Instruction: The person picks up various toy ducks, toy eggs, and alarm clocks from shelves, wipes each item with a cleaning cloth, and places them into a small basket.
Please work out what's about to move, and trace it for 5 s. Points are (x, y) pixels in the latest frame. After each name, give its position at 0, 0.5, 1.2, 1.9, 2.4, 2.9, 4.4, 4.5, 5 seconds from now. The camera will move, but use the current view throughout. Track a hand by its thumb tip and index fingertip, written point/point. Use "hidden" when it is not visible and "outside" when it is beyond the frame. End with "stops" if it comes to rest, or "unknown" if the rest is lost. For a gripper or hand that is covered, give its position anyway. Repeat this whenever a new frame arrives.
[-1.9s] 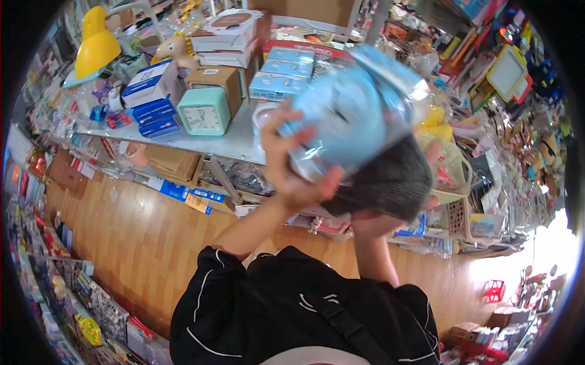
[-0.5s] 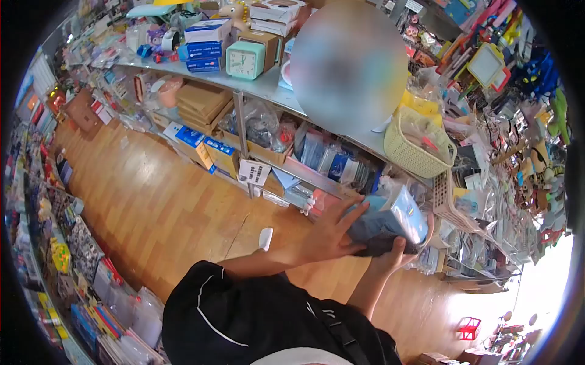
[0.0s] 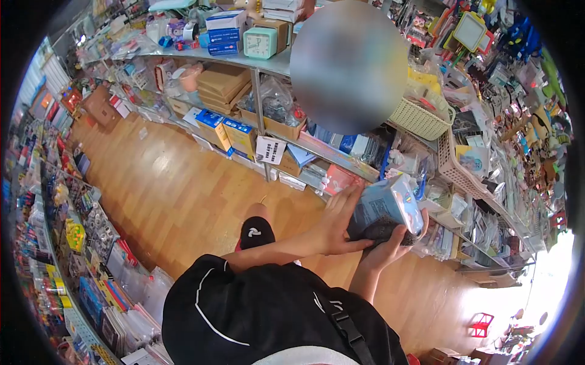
dark grey cleaning cloth: (386, 234) (304, 183) (279, 144) (288, 82) (271, 87) (270, 82) (298, 94) (296, 101) (277, 98)
blue alarm clock in clear box: (386, 210) (312, 141) (276, 81) (282, 39) (279, 41) (288, 34) stops
pink alarm clock in clear box: (307, 40) (307, 40) (307, 40) (307, 40) (307, 40) (307, 40) (301, 61) (293, 69) (286, 97)
left hand: (368, 242)/(359, 183) (274, 186)/(300, 119) (270, 108)/(258, 69) (280, 55)/(269, 31) (269, 53)/(268, 39) (280, 54)/(273, 30) (293, 61)/(296, 41) (291, 61)/(295, 43) (284, 79)/(289, 66)
right hand: (405, 224)/(425, 210) (339, 155)/(329, 127) (300, 95)/(286, 97) (285, 67)/(299, 58) (271, 77)/(286, 63) (275, 66)/(289, 58) (313, 72)/(327, 75) (305, 84)/(316, 83) (289, 71)/(297, 73)

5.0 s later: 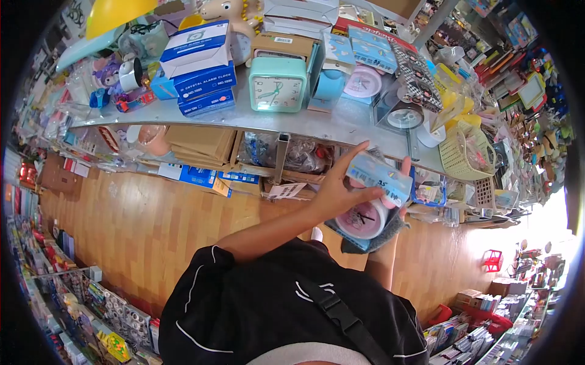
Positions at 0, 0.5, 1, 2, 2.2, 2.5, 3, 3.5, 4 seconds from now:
dark grey cleaning cloth: (384, 235) (357, 226) (382, 199) (504, 230) (500, 232) (501, 235) (472, 224) (429, 216) (426, 210)
pink alarm clock in clear box: (368, 203) (340, 172) (378, 132) (330, 99) (343, 103) (344, 101) (345, 94) stops
left hand: (377, 193)/(366, 154) (329, 160)/(294, 145) (391, 149)/(367, 121) (332, 94)/(305, 62) (337, 93)/(317, 65) (340, 92)/(319, 63) (440, 108)/(446, 84) (426, 120)/(440, 91) (422, 127)/(442, 100)
right hand: (396, 193)/(378, 164) (386, 192)/(361, 175) (410, 173)/(392, 162) (517, 282)/(531, 291) (512, 297)/(528, 297) (513, 294)/(522, 269) (489, 225)/(485, 206) (452, 215)/(445, 198) (451, 202)/(438, 184)

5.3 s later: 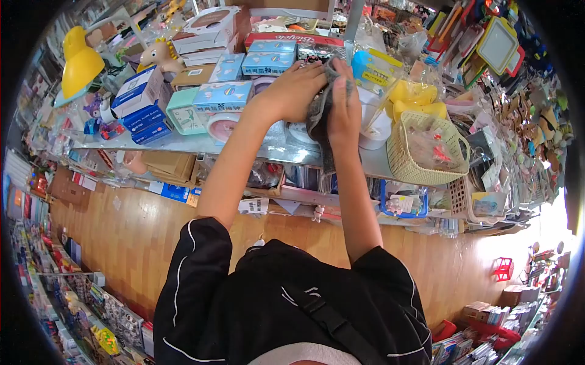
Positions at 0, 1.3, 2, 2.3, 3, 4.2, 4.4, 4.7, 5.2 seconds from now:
dark grey cleaning cloth: (322, 114) (322, 165) (307, 149) (298, 174) (291, 188) (326, 184) (329, 183) (324, 180) (322, 174)
pink alarm clock in clear box: (223, 113) (223, 113) (223, 113) (223, 113) (253, 100) (266, 105) stops
purple alarm clock in clear box: (272, 47) (272, 47) (272, 47) (272, 47) (272, 47) (273, 51) (273, 50) (272, 49) (272, 31)
left hand: (309, 112)/(331, 72) (344, 107)/(337, 66) unknown
right hand: (331, 80)/(336, 62) (290, 166)/(294, 137) (289, 142)/(310, 122) (278, 166)/(288, 149) (324, 177)/(319, 167) (361, 173)/(348, 164) (366, 173)/(351, 163) (362, 168)/(347, 159) (360, 164)/(345, 153)

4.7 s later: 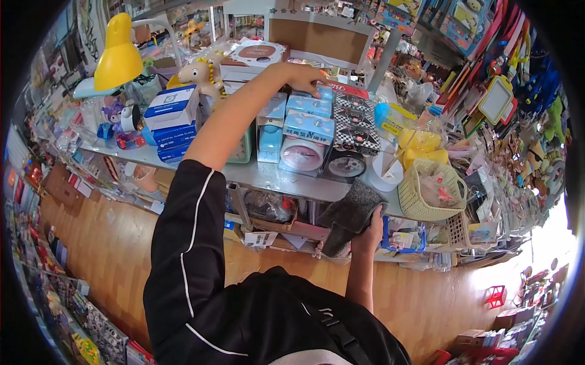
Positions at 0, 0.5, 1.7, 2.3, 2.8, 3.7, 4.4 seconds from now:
dark grey cleaning cloth: (350, 216) (349, 211) (363, 221) (312, 260) (198, 266) (317, 333) (369, 348)
purple alarm clock in clear box: (312, 94) (320, 79) (399, 189) (280, 227) (191, 214) (307, 302) (344, 350)
left hand: (317, 99)/(329, 84) (327, 61)/(347, 47) (386, 202)/(420, 181) (267, 215)/(276, 195) (178, 203)/(210, 194) (304, 328)/(297, 303) (354, 351)/(351, 328)
right hand: (383, 207)/(369, 199) (383, 203)/(369, 194) (375, 206)/(402, 179) (350, 234)/(324, 188) (198, 268)/(219, 211) (348, 314)/(337, 293) (385, 342)/(389, 317)

